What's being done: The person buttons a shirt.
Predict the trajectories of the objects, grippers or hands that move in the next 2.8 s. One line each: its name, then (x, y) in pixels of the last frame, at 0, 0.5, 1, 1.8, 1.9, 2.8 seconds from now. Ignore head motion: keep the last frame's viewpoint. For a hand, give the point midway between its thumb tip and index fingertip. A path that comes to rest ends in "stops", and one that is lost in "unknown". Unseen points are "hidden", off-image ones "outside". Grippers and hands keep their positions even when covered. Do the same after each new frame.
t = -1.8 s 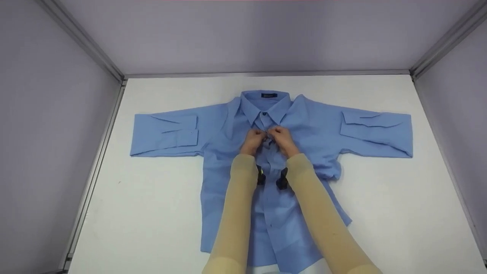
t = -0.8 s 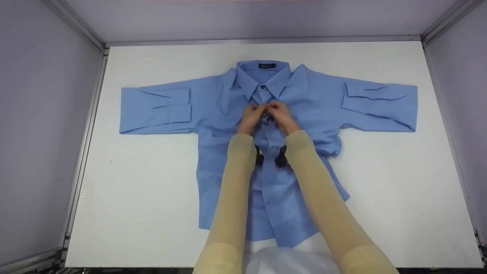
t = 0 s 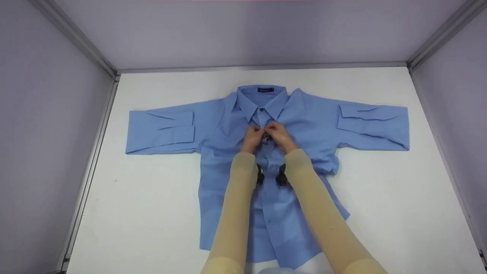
left hand: (258, 132) (258, 132) (259, 132) (257, 128) (257, 128) (243, 175)
right hand: (265, 129) (264, 129) (264, 129) (267, 129) (266, 129) (276, 161)

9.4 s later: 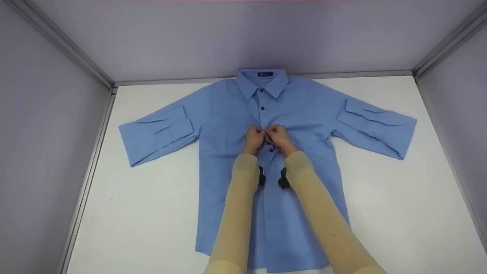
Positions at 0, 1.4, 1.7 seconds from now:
left hand: (259, 133) (219, 138) (209, 142)
right hand: (267, 132) (310, 127) (329, 126)

